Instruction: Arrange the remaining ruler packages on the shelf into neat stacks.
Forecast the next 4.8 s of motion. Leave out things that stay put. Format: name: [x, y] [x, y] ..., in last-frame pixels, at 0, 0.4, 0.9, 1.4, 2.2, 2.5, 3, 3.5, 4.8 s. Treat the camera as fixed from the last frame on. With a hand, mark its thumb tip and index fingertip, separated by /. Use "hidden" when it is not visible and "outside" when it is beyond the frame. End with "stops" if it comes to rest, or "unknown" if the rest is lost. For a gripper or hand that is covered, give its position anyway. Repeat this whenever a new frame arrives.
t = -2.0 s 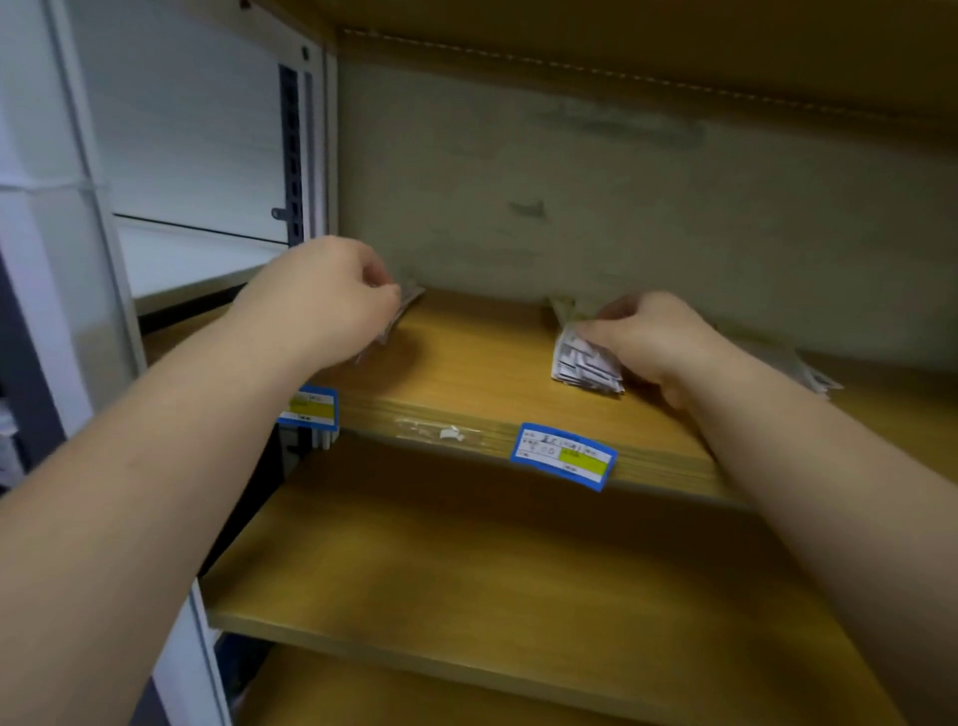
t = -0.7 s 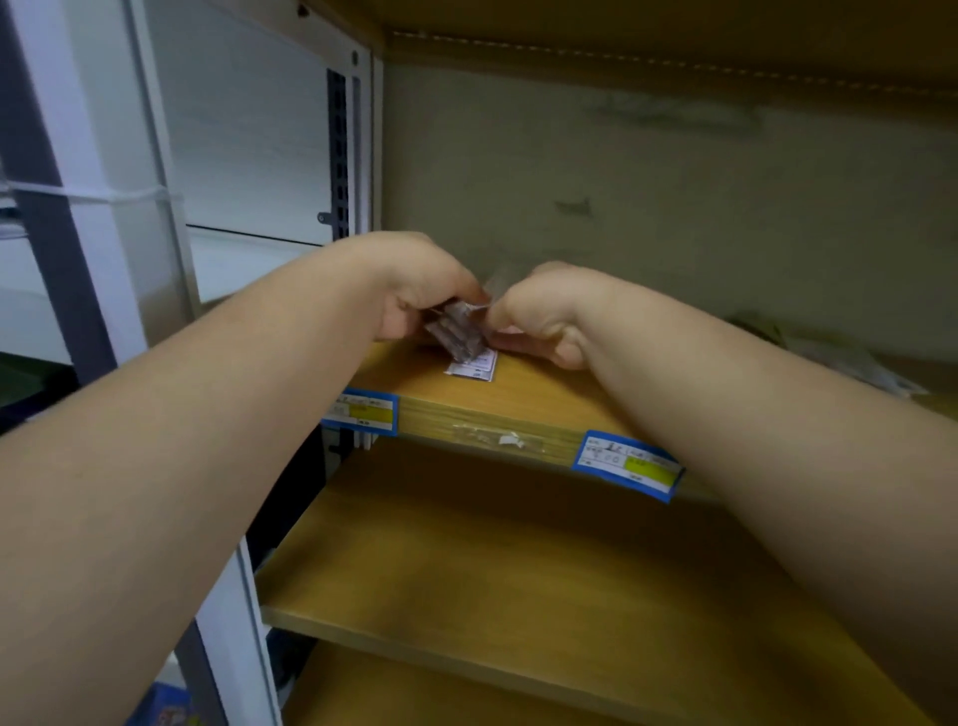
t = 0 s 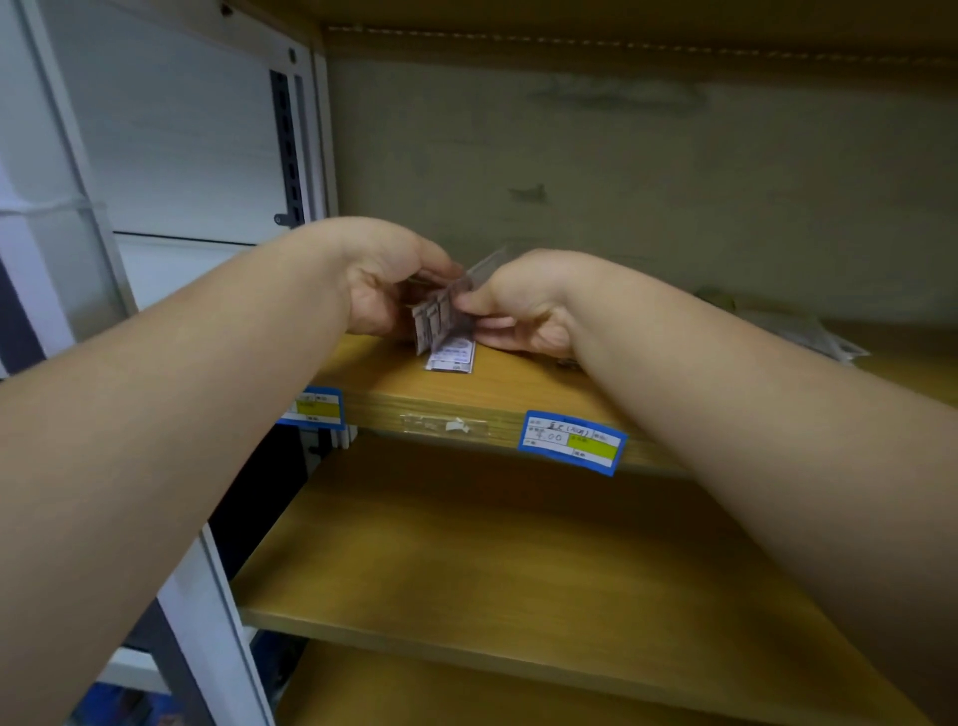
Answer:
stack of clear ruler packages with white labels: [458, 299] [443, 320] [460, 337] [469, 329] [424, 309] [392, 314] [414, 332] [444, 242] [451, 216]
single clear ruler package: [452, 355] [452, 355] [452, 355] [452, 355] [452, 355] [468, 342] [459, 276] [451, 215] [460, 212]
left hand: [461, 287]/[470, 293] [443, 313]/[432, 313] [470, 319]/[456, 314] [469, 322]/[476, 317] [402, 312]/[406, 303] [376, 304]/[388, 310] [440, 302]/[451, 314] [446, 285]/[450, 260] [453, 283]/[457, 252]
right hand: [458, 309]/[450, 298] [461, 318]/[457, 306] [474, 318]/[464, 315] [478, 320]/[468, 321] [428, 435]/[458, 364] [459, 360]/[461, 357] [435, 329]/[448, 363] [466, 263]/[448, 237] [453, 287]/[461, 221]

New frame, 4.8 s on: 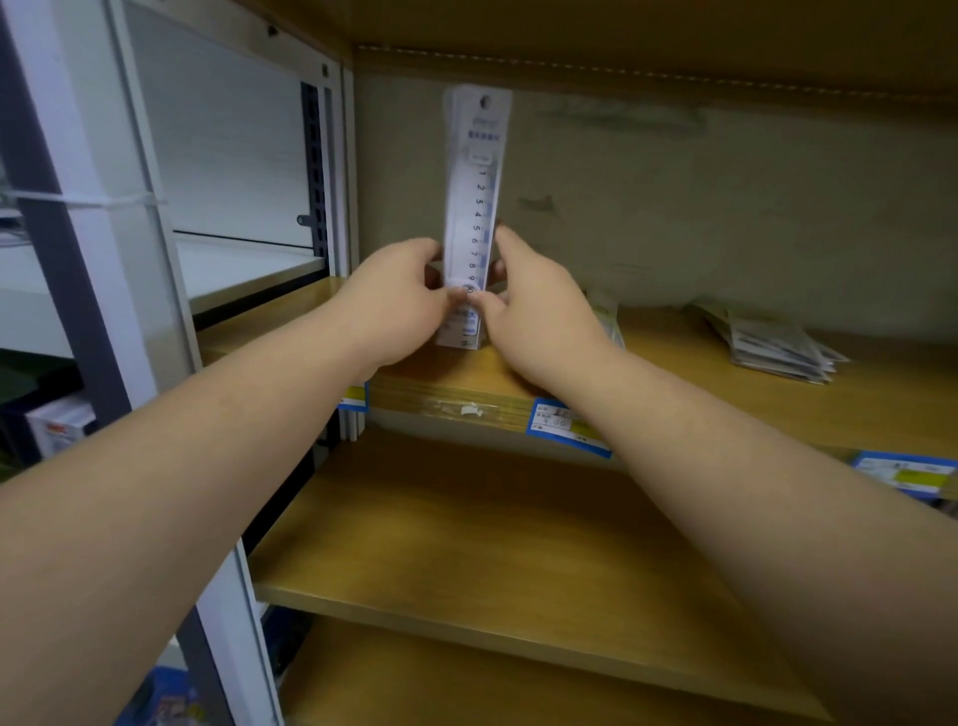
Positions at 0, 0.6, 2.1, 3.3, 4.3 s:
stack of clear ruler packages with white labels: [472, 222] [410, 298] [357, 305] stops
stack of long ruler packages with yellow labels: [606, 319] hidden [647, 346] [665, 322] [692, 209]
left hand: [470, 283]/[473, 255] [398, 296]/[398, 298] [641, 340]/[611, 323] [628, 329]/[623, 326] [646, 296]/[649, 247]
right hand: [470, 286]/[478, 227] [414, 305]/[415, 310] [624, 345]/[625, 345] [638, 326]/[644, 327] [642, 293]/[676, 198]

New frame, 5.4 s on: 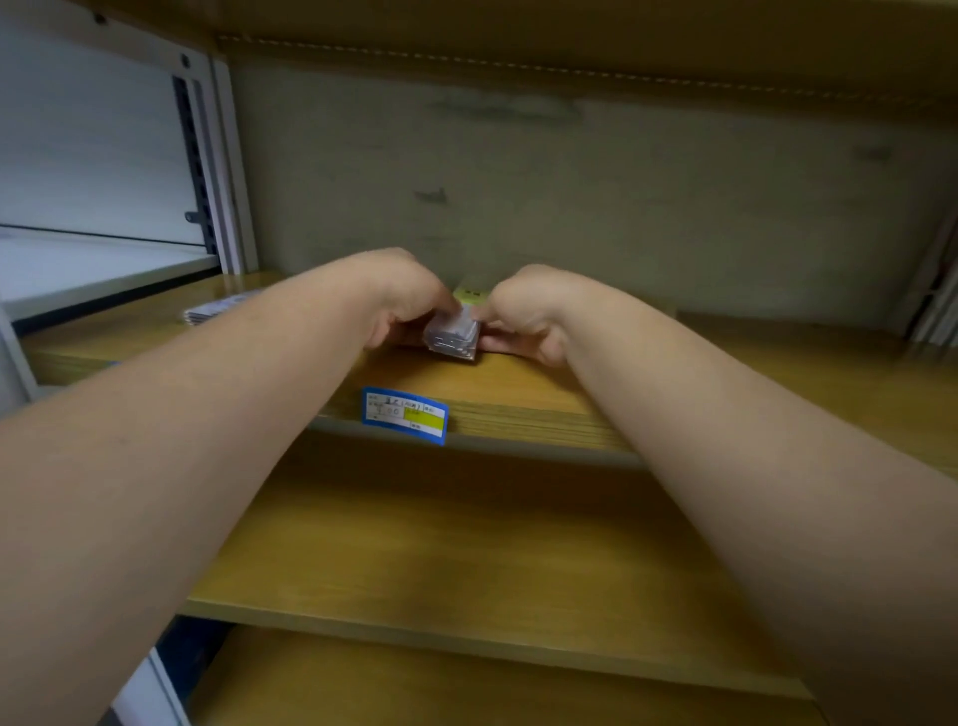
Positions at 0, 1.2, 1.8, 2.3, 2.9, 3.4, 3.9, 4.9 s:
stack of triangle ruler packages with yellow headers: hidden [668, 333] [708, 337] [731, 339] [782, 229] [753, 257] [706, 330] [704, 350]
left hand: [456, 313]/[452, 313] [638, 319]/[620, 330] [673, 318]/[660, 327] [694, 345]/[697, 346] [725, 301]/[715, 274] [720, 300]/[705, 271] [711, 307]/[652, 310] [670, 316]/[672, 321]
right hand: [476, 320]/[467, 313] [691, 323]/[700, 339] [704, 333]/[708, 330] [702, 346]/[711, 340] [755, 287]/[751, 248] [732, 297]/[735, 242] [705, 316]/[705, 334] [710, 351]/[709, 346]

